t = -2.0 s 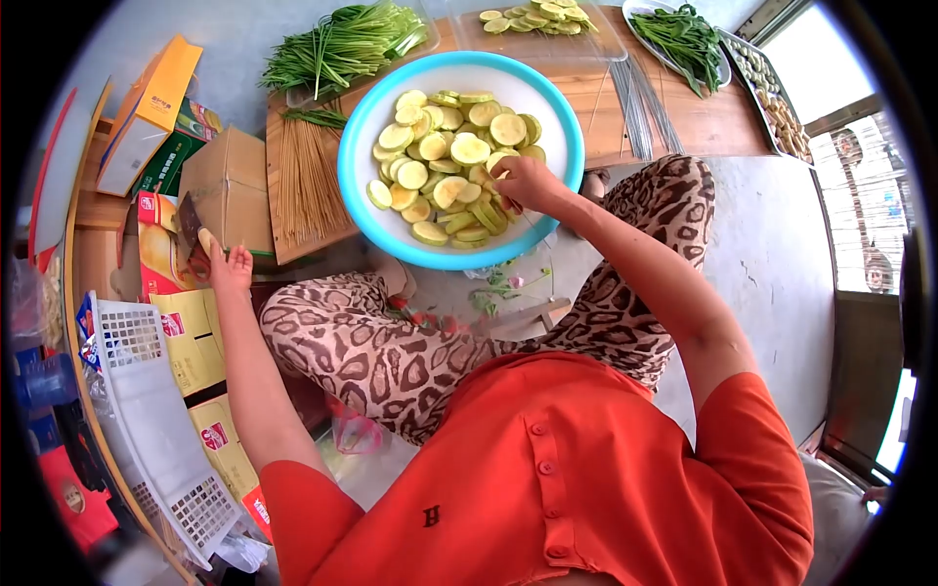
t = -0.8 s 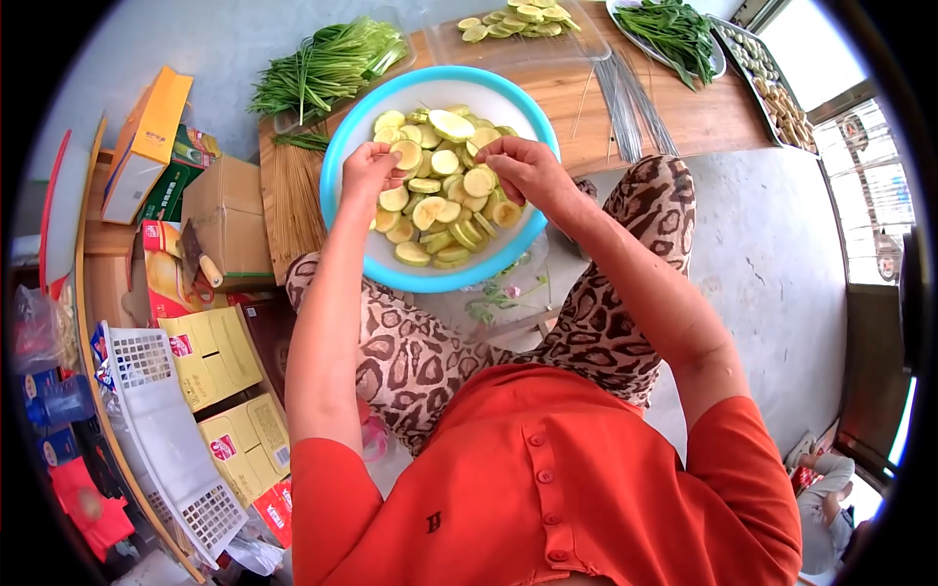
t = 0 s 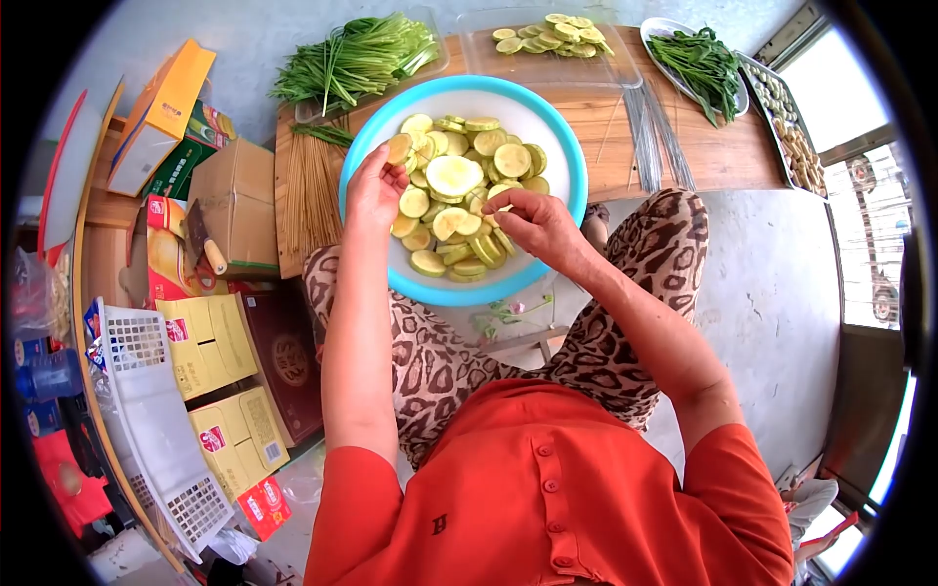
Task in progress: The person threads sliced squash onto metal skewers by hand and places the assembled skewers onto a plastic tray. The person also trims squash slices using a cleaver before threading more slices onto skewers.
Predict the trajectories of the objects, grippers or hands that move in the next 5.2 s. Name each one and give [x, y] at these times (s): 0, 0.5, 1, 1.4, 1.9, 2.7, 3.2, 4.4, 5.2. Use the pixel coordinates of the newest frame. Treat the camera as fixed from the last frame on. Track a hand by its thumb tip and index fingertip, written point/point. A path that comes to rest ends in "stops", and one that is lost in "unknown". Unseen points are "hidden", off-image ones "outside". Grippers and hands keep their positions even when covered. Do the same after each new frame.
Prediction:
thin metal skewer: [496, 199] [482, 215] [482, 214] [482, 214] [477, 211] [467, 214] [460, 210] [447, 205] [439, 196]
large pale squash slice: [466, 165] [451, 181] [452, 183] [453, 185] [448, 180] [440, 181] [433, 179] [431, 179] [404, 161]
small squash slice: [397, 148] [394, 148] [397, 149] [402, 151] [410, 148] [411, 154] [408, 154] [406, 155] [374, 144]
left hand: [383, 146]/[386, 146] [379, 144]/[383, 143] [383, 144]/[385, 143] [389, 145]/[393, 143] [378, 146]/[406, 134] [386, 148]/[415, 131] [384, 148]/[415, 132] [379, 150]/[413, 133] [387, 145]/[393, 131]

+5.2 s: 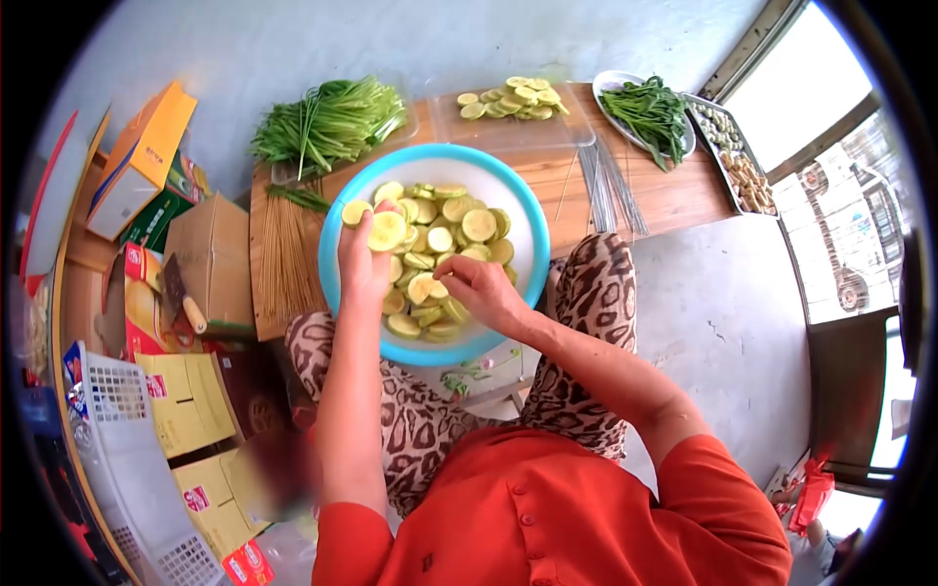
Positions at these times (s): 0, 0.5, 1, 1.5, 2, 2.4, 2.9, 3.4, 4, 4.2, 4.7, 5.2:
thin metal skewer: [421, 264] [473, 133] [491, 111] [502, 124] hidden hidden hidden hidden hidden hidden hidden hidden
large pale squash slice: [385, 230] [451, 109] [479, 100] stops
small squash slice: [356, 212] [434, 93] [467, 95] stops
thin metal skewer: hidden hidden hidden hidden [602, 187] [602, 191] [570, 186] [451, 295] [477, 282] [477, 282] [465, 293] [459, 311]
left hand: [368, 214]/[373, 200] [376, 206]/[383, 200] [399, 200]/[415, 196] [405, 208]/[419, 203] [413, 218]/[423, 215] [419, 218]/[427, 213] [379, 206]/[397, 203] [406, 224]/[417, 220] [384, 247]/[374, 230] [382, 244]/[372, 225] [350, 208]/[359, 207] [337, 215]/[369, 212]
right hand: [446, 278]/[445, 275] [492, 151]/[487, 155] [493, 119]/[496, 121] [562, 150]/[563, 150] [590, 216]/[599, 217] [595, 215]/[601, 219] [531, 228]/[534, 238] [447, 282]/[439, 280] [471, 255]/[464, 261] [469, 260]/[463, 267] [456, 274]/[449, 286] [446, 297]/[436, 305]

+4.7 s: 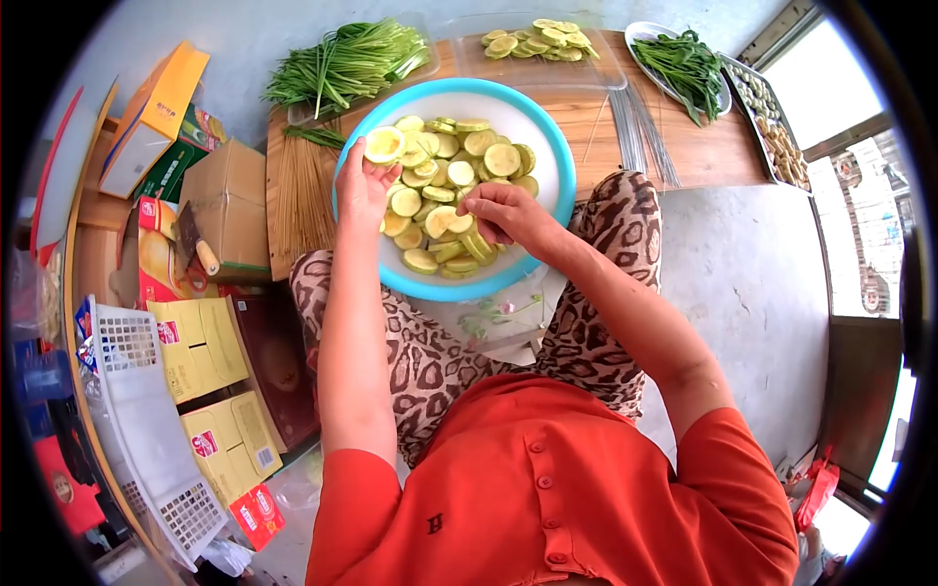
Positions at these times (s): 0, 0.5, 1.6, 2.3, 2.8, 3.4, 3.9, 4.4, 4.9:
thin metal skewer: [481, 224] [474, 241] [470, 240] [471, 237] [465, 222] [466, 227] [492, 206] [501, 194] [485, 221]
yellow-centered squash slice: [384, 145] [378, 159] [387, 161] [406, 164] [433, 168] [416, 163] [468, 151] [485, 154] [454, 180]
thick pale squash slice: hidden hidden hidden hidden hidden hidden [420, 259] [396, 211] [367, 152]
left hand: [362, 139]/[373, 139] [350, 147]/[384, 143] [357, 147]/[392, 142] [380, 145]/[415, 145] [400, 147]/[437, 150] [383, 143]/[426, 141] [426, 174]/[422, 186] [432, 267]/[415, 248] [351, 153]/[378, 141]
right hand: [471, 203]/[464, 216] [459, 226]/[449, 235] [458, 226]/[446, 233] [453, 214]/[442, 225] [449, 196]/[439, 207] [447, 207]/[443, 218] [482, 178]/[471, 190] [501, 182]/[491, 194] [481, 206]/[471, 220]

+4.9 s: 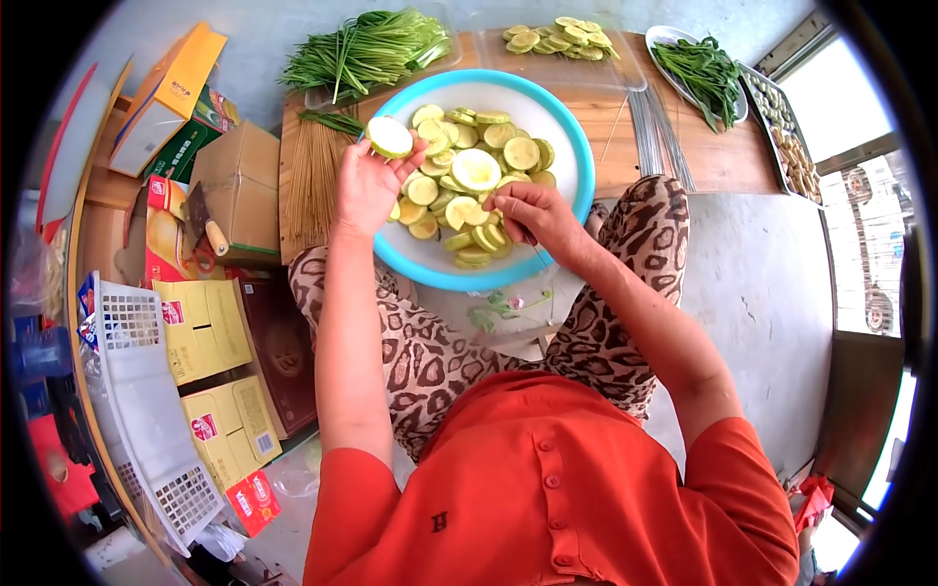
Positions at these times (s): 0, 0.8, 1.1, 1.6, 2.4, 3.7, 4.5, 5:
thin metal skewer: [504, 212] [488, 227] [487, 229] [487, 227] [484, 219] [457, 206] stops
yellow-centered squash slice: [475, 170] [452, 186] [451, 187] [451, 189] [450, 181] [414, 166] [412, 173] [414, 175]
left hand: [371, 137]/[399, 127] [366, 133]/[400, 117] [365, 135]/[400, 119] [367, 135]/[405, 121] [387, 136]/[427, 125] [381, 139]/[414, 120] [377, 142]/[417, 128] [386, 144]/[421, 129]
right hand: [501, 197]/[490, 211] [484, 218]/[474, 233] [484, 218]/[473, 234] [483, 220]/[473, 234] [477, 214]/[469, 228] [469, 211]/[459, 223] stops

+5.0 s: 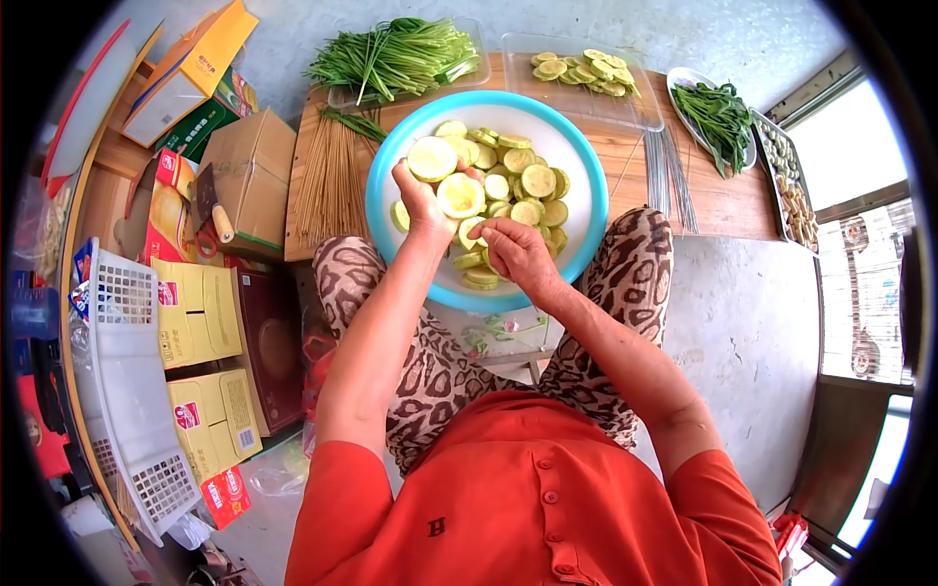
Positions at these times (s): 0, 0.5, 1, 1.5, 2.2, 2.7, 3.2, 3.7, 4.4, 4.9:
thin metal skewer: [478, 226] [477, 220] [472, 219] [473, 218] [478, 216] [569, 101] [582, 80] [580, 88] hidden hidden
yellow-centered squash slice: [460, 195] [463, 194] [457, 193] [456, 193] [441, 174] [547, 68] [570, 59] [573, 68] stops
thick pale squash slice: [431, 158] [434, 152] [426, 155] [424, 157] [408, 144] [528, 47] [560, 46] [567, 57] stops
left hand: [415, 155]/[451, 145] [410, 150]/[452, 133] [407, 152]/[442, 131] [407, 152]/[440, 132] [379, 144]/[421, 124] [411, 136]/[448, 134] [452, 127]/[485, 135] [460, 135]/[485, 142] [470, 152]/[485, 157] [468, 153]/[482, 157]
right hand: [485, 231]/[472, 241] [484, 225]/[469, 234] [483, 226]/[464, 225] [485, 229]/[465, 224] [505, 237]/[501, 240] [581, 123]/[574, 129] [583, 89]/[584, 96] [651, 145]/[651, 145] [666, 218]/[668, 219] [666, 221]/[666, 223]

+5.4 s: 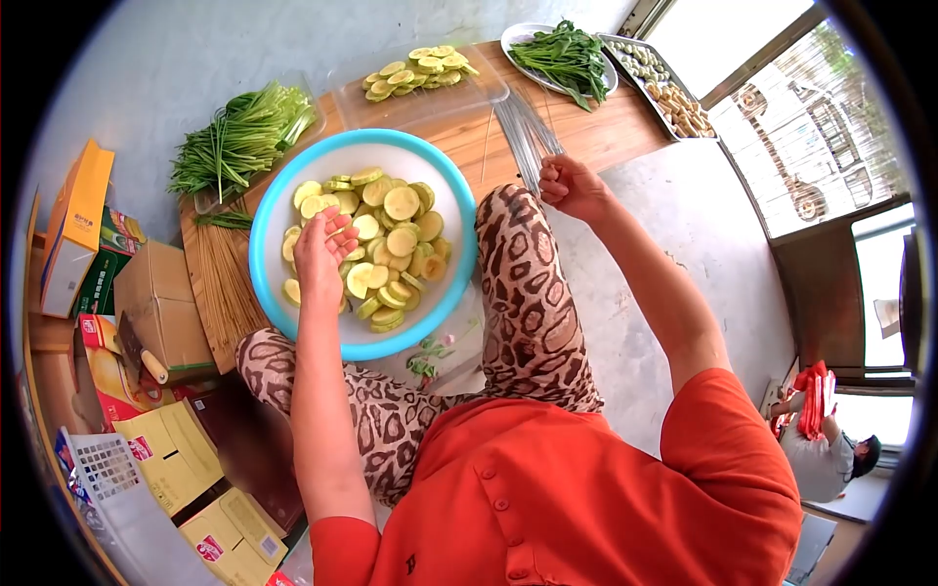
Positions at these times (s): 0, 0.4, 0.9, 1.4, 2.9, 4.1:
thin metal skewer: [551, 141] [430, 208] [386, 208] [453, 243] hidden [395, 286]
left hand: [318, 216]/[336, 210] [331, 210]/[350, 204] [379, 237]/[395, 250] [396, 203]/[384, 190] [286, 221]/[309, 200] [293, 220]/[316, 197]
right hand: [548, 158]/[555, 167] [428, 249]/[432, 253] [381, 198]/[377, 210] [443, 163]/[430, 169] unknown

